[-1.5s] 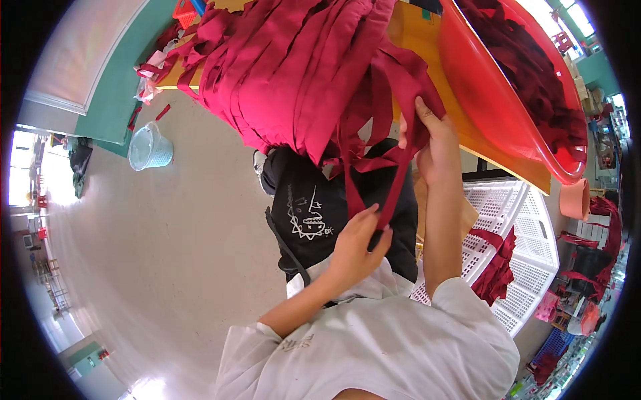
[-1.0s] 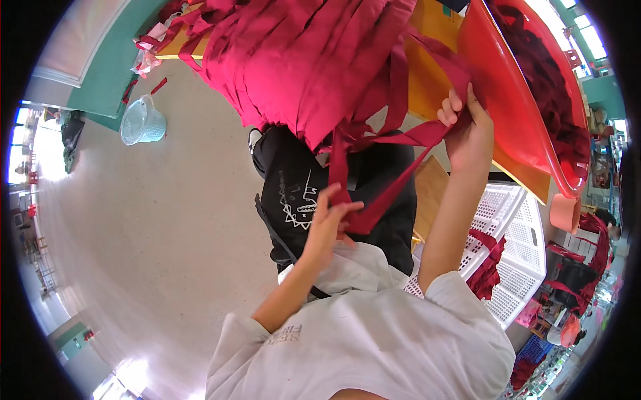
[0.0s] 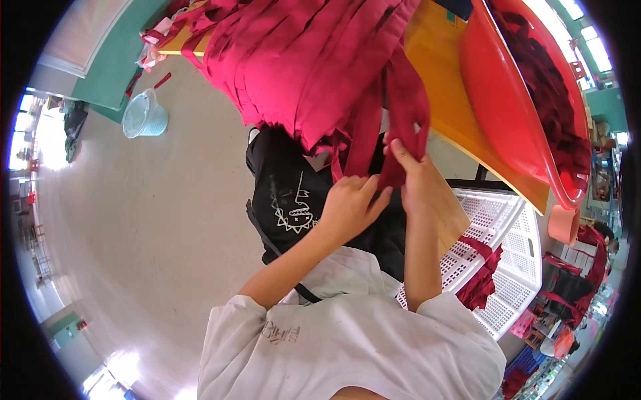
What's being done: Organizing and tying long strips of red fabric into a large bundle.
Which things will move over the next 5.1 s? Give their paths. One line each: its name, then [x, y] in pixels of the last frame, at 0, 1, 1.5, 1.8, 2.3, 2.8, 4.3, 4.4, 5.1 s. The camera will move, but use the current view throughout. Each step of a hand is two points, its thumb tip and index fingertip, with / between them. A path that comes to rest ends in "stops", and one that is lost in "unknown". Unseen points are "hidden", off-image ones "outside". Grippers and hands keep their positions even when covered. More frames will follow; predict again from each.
bunch of red fabric strips: [406, 125] [414, 167] [374, 118] [364, 103] [372, 75] [401, 44] [405, 38] [413, 43] [437, 56]
left hand: [387, 191]/[375, 189] [335, 174]/[330, 170] [347, 165]/[349, 154] [299, 169]/[302, 162] [356, 84]/[360, 69] [388, 71]/[389, 69] [397, 61]/[395, 63] [378, 45]/[370, 51] [358, 35]/[349, 35]
right hand: [398, 139]/[394, 141] [431, 126]/[420, 135] [340, 139]/[330, 140] [302, 162]/[303, 157] [320, 172]/[323, 168] [399, 67]/[385, 72] [402, 46]/[387, 51] [410, 50]/[400, 52] [427, 60]/[417, 60]

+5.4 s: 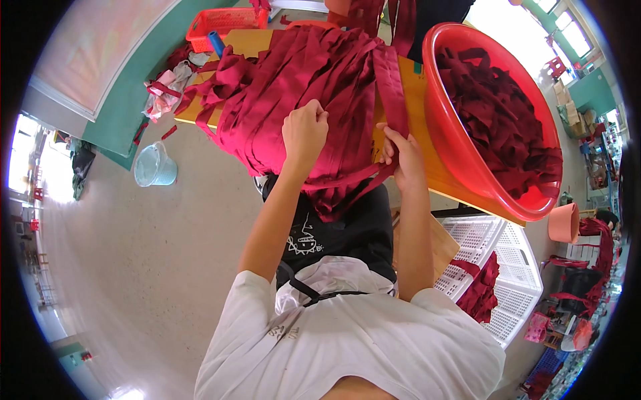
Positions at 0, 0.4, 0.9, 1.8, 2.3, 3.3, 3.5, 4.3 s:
bunch of red fabric strips: [398, 120] [382, 117] [377, 112] [402, 119] [389, 118] [400, 113] [399, 113] [392, 119]
left hand: [324, 116]/[318, 116] [337, 115]/[328, 118] [362, 124]/[366, 133] [352, 134]/[342, 126] [383, 142]/[380, 147] [389, 125]/[382, 127] [402, 143]/[397, 139] [319, 101]/[310, 109]
right hand: [388, 128]/[380, 127] [367, 128]/[363, 130] [369, 124]/[364, 132] [400, 126]/[395, 134] [384, 136]/[375, 137] [398, 129]/[394, 135] [402, 123]/[399, 131] [379, 126]/[366, 130]

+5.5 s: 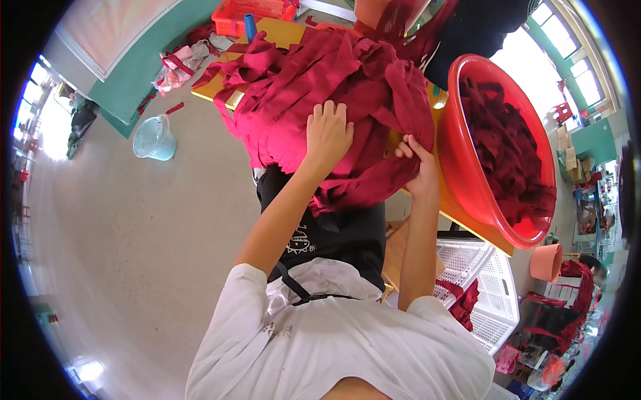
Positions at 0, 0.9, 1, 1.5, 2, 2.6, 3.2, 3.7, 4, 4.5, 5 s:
bunch of red fabric strips: [421, 132] [421, 134] [420, 134] [422, 132] [420, 133] [419, 135] [419, 134] [415, 134] [419, 135] [429, 136] [431, 142]
long red fabric strip: hidden hidden hidden hidden hidden hidden hidden hidden hidden [376, 113] [383, 125]
left hand: [353, 118]/[344, 113] [352, 122]/[343, 118] [362, 123]/[355, 125] [340, 120]/[329, 105] [328, 113]/[321, 112] [361, 131]/[354, 121] [348, 119]/[346, 118] [365, 144]/[358, 137] [377, 147]/[367, 149] [357, 116]/[352, 109] [373, 120]/[366, 120]
right hand: [411, 137]/[408, 138] [410, 137]/[401, 139] [407, 138]/[399, 141] [412, 141]/[410, 148] [411, 139]/[409, 146] [409, 137]/[403, 143] [409, 140]/[400, 141] [404, 143]/[398, 144] [406, 144]/[399, 146] [433, 149]/[426, 148] [429, 154]/[421, 155]

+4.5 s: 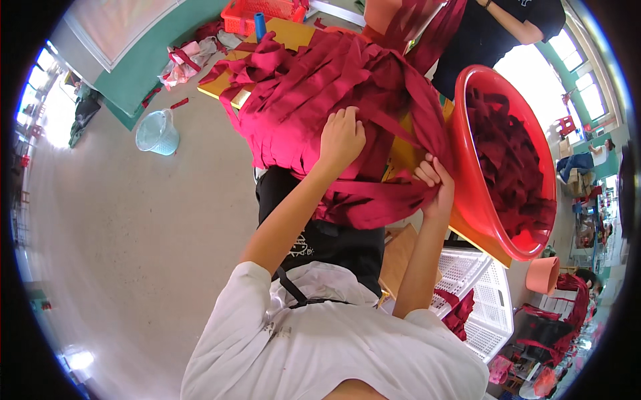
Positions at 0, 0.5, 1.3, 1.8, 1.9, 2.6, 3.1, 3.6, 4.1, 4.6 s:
bunch of red fabric strips: [435, 145] [436, 151] [442, 161] [438, 164] [440, 163] [438, 168] [437, 170] [424, 168] [427, 155] [428, 146]
long red fabric strip: [383, 120] [389, 132] [384, 110] [301, 143] [223, 193] [227, 137] [420, 65] [355, 100] hidden hidden
left hand: [363, 121]/[359, 114] [380, 126]/[372, 126] [370, 80]/[379, 83] [256, 122]/[266, 112] [172, 185]/[176, 172] [205, 60]/[216, 70] [473, 28]/[463, 25] [338, 116]/[329, 108] [347, 119]/[336, 116] [411, 167]/[407, 166]
right hand: [437, 158]/[431, 157] [433, 162]/[425, 163] [437, 173]/[433, 179] [445, 177]/[442, 182] [447, 175]/[444, 179] [431, 176]/[419, 172] [433, 182]/[425, 183] [412, 176]/[401, 175] [418, 165]/[413, 166] [413, 162]/[405, 158]

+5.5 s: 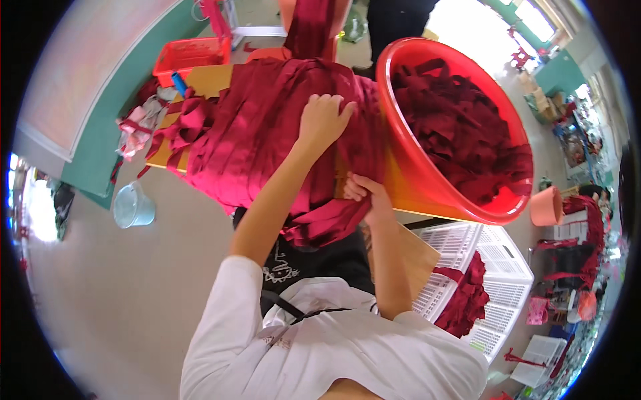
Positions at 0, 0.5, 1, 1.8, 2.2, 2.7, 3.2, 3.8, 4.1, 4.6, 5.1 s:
left hand: [347, 110]/[335, 108] [238, 165]/[232, 163] [222, 156]/[217, 146] [265, 163]/[252, 152] [246, 157]/[238, 163] [310, 180]/[309, 182] [221, 160]/[215, 162] [341, 191]/[341, 194] [244, 166]/[232, 157] [223, 155]/[214, 159] [285, 168]/[285, 170]
right hand: [354, 176]/[349, 177] [349, 177]/[345, 179] [349, 174]/[343, 176] [361, 165]/[350, 166] [362, 167]/[353, 164] [352, 166]/[344, 166] [362, 168]/[363, 179] [350, 176]/[343, 178] [352, 174]/[349, 177] [352, 172]/[347, 175] [352, 173]/[339, 175]

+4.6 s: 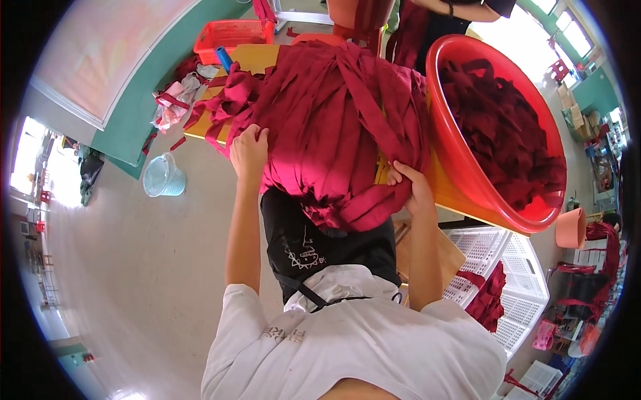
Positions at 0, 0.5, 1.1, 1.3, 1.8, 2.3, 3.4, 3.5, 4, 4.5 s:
bunch of red fabric strips: [409, 153] [407, 150] [408, 145] [408, 148] [409, 149] [403, 139] [407, 143] [409, 144] [408, 146] [403, 147]
left hand: [268, 129]/[257, 132] [331, 148]/[331, 150] [403, 196]/[403, 174] [410, 209]/[407, 195] [327, 146]/[319, 138] [380, 159]/[376, 161] [338, 143]/[331, 142] [305, 131]/[293, 122] [268, 113]/[260, 114] [368, 156]/[364, 159]
right hand: [396, 161]/[391, 164] [397, 162]/[383, 163] [411, 155]/[395, 157] [400, 165]/[395, 165] [404, 157]/[395, 164] [394, 158]/[385, 160] stops

